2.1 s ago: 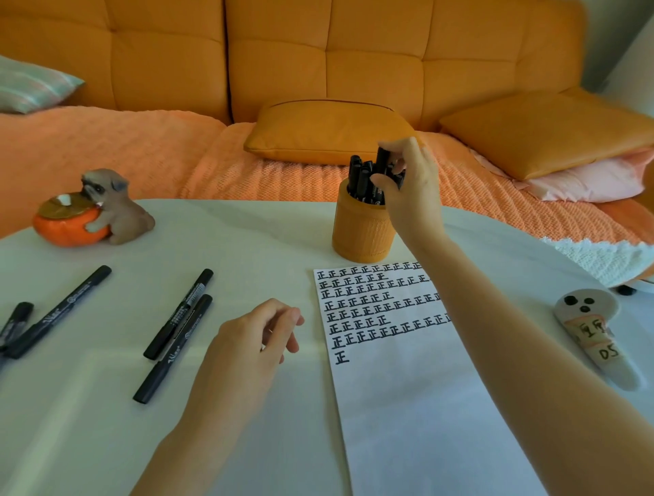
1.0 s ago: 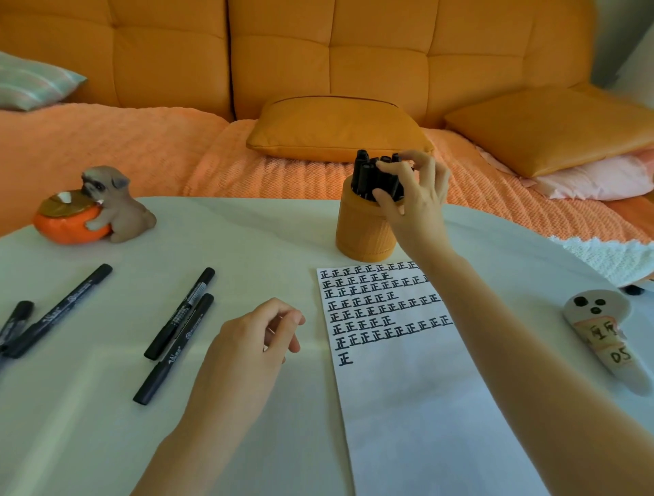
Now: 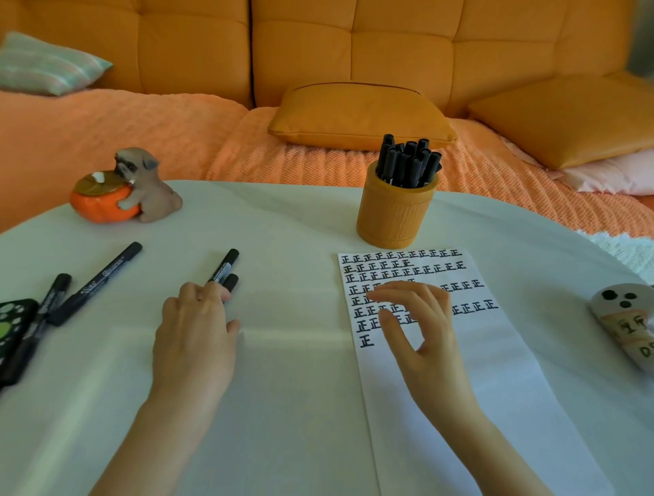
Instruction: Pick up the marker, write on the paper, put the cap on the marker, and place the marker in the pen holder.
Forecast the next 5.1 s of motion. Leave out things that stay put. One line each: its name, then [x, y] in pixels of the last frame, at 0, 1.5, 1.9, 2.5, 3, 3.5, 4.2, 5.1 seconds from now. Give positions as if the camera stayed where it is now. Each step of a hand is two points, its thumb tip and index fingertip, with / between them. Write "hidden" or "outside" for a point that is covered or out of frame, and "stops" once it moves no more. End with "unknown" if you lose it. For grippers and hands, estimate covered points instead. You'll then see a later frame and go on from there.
black marker: [227, 287] [382, 320] [387, 320] [403, 325] [448, 317] [434, 319] stops
left hand: [233, 316]/[221, 288] [367, 327]/[362, 356] [375, 324]/[358, 353] [389, 330]/[384, 348] [357, 368]/[367, 352] [361, 385]/[379, 372] stops
right hand: [383, 309]/[366, 294] [389, 293]/[374, 317] [389, 293]/[382, 320] [372, 317]/[390, 326] [405, 295]/[413, 319] [397, 305]/[408, 328] [393, 305]/[403, 329] [396, 312]/[409, 334]

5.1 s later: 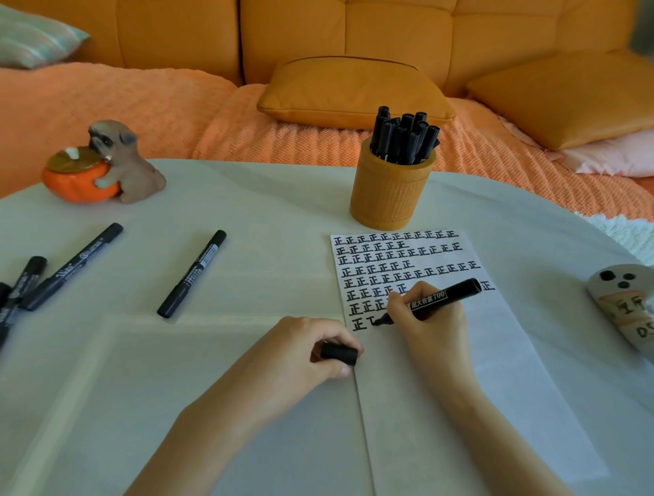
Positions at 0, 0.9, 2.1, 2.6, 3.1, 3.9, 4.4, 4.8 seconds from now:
black marker: [428, 303] [429, 302] [423, 304] [432, 302] [453, 291] [410, 297] [403, 294] [398, 283]
left hand: [354, 367]/[370, 355] [353, 368]/[370, 355] [353, 367]/[369, 355] [353, 368]/[368, 355] [359, 358]/[374, 343] [370, 326]/[359, 314] [368, 310]/[362, 320] [364, 298]/[366, 306]
right hand: [390, 294]/[403, 317] [394, 287]/[400, 312] [384, 295]/[396, 317] [399, 295]/[410, 317] [410, 274]/[420, 295] [384, 275]/[396, 312] [371, 280]/[394, 317] [361, 262]/[374, 308]

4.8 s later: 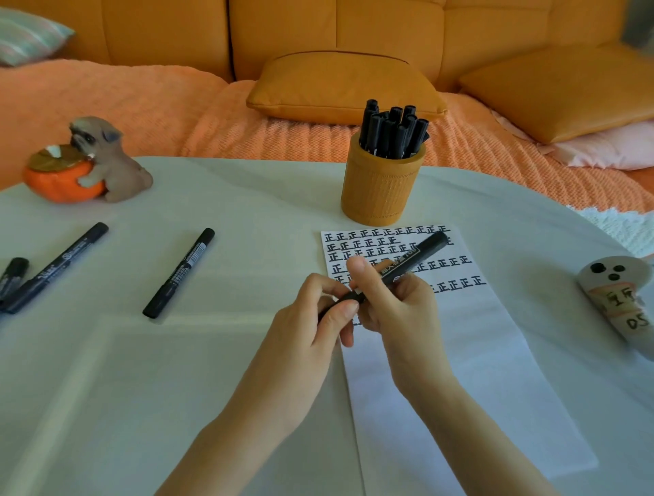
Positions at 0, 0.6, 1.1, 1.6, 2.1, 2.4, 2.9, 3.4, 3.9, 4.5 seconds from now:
black marker: [386, 278] [434, 189] [467, 70] [423, 99] [402, 113] [402, 112] [405, 110] [413, 110] [403, 125] hidden
left hand: [351, 294]/[354, 303] [332, 272]/[339, 287] [335, 267]/[346, 277] [331, 263]/[343, 272] [343, 263]/[352, 273] [347, 261]/[355, 271] [348, 208]/[357, 195] [399, 128]/[369, 87] [391, 151]/[358, 94] [309, 214]/[321, 187]
right hand: [348, 258]/[362, 304] [423, 209]/[402, 209] [489, 45]/[487, 59] [416, 73]/[440, 90] [399, 84]/[385, 87] [392, 87]/[397, 119] [435, 124]/[423, 120] [427, 94]/[418, 83] [420, 107]/[404, 102] [405, 188]/[388, 179]

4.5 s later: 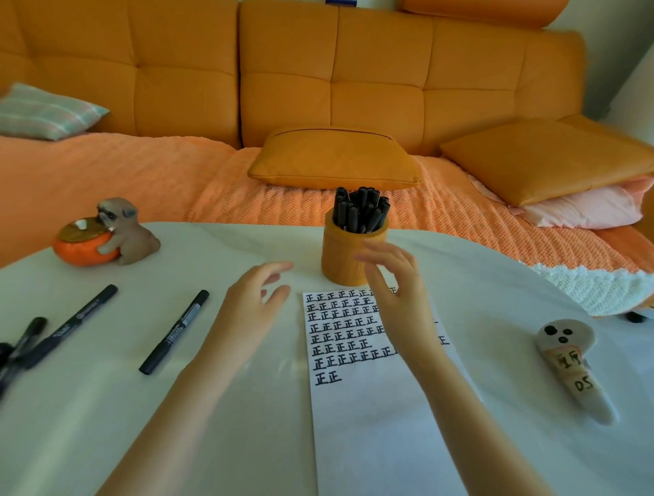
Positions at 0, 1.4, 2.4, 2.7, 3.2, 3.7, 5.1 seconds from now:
black marker: [175, 331] [268, 312] [331, 347] [378, 338] [392, 352] stops
left hand: [286, 284]/[297, 262] [256, 323]/[271, 324] [324, 354]/[322, 391] [309, 360]/[319, 361] [328, 426]/[339, 409] [323, 429]/[337, 413] [322, 429]/[335, 414]
right hand: [365, 265]/[351, 258] [316, 332]/[310, 325] [323, 337]/[324, 351] [369, 325]/[362, 332] [360, 335]/[363, 353] [362, 340]/[371, 366] [361, 348]/[371, 368]

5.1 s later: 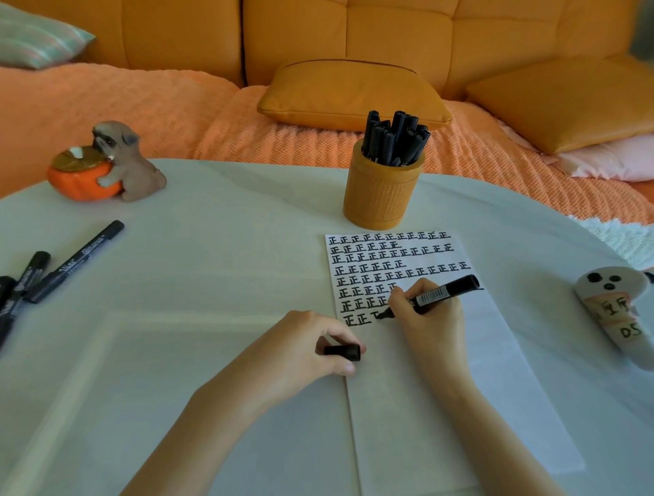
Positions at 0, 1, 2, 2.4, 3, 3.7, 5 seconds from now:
black marker: [428, 298] [432, 296] [428, 298] [425, 299] [434, 298] [413, 295] [406, 252]
left hand: [356, 368]/[370, 354] [358, 369]/[372, 353] [358, 369]/[372, 353] [356, 369]/[370, 353] [359, 367]/[372, 353] [369, 329]/[357, 310] [380, 281]/[375, 286]
right hand: [394, 290]/[404, 310] [398, 285]/[406, 309] [396, 291]/[404, 311] [392, 292]/[405, 313] [403, 292]/[413, 310] [389, 272]/[410, 301] [377, 262]/[368, 283]

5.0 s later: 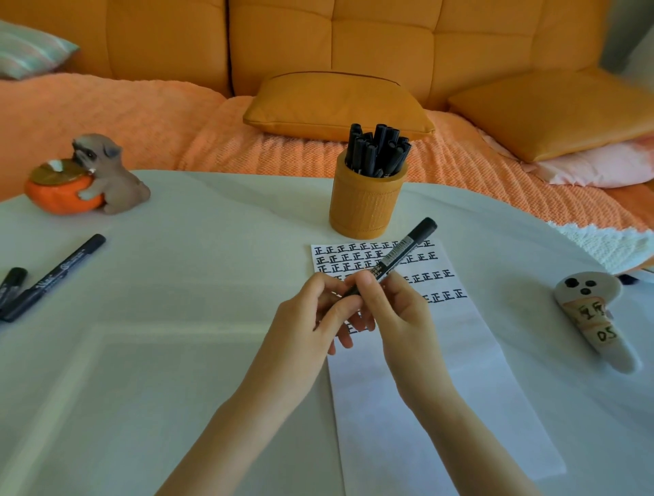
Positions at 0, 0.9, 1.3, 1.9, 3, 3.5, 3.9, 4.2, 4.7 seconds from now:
black marker: [388, 263] [436, 107] [391, 128] [382, 123] [396, 148] hidden hidden hidden hidden
black marker: [53, 277] [53, 277] [53, 277] [53, 277] [53, 277] [53, 277] [53, 277] [53, 277] [65, 265]
black marker: [10, 285] [10, 285] [10, 285] [10, 285] [10, 285] [10, 285] [10, 285] [10, 285] outside
left hand: [363, 293]/[358, 298] [334, 273]/[342, 273] [335, 274]/[344, 272] [336, 272]/[344, 270] [376, 138]/[399, 119] [369, 141]/[376, 132] [338, 152]/[342, 128] [210, 217]/[226, 205] [50, 294]/[54, 266]
right hand: [360, 273]/[352, 294] [440, 84]/[443, 99] [388, 100]/[395, 120] [378, 105]/[395, 98] [405, 150]/[405, 139] [401, 134]/[393, 142] [370, 142]/[358, 141] [276, 218]/[266, 213] [183, 277]/[187, 266]

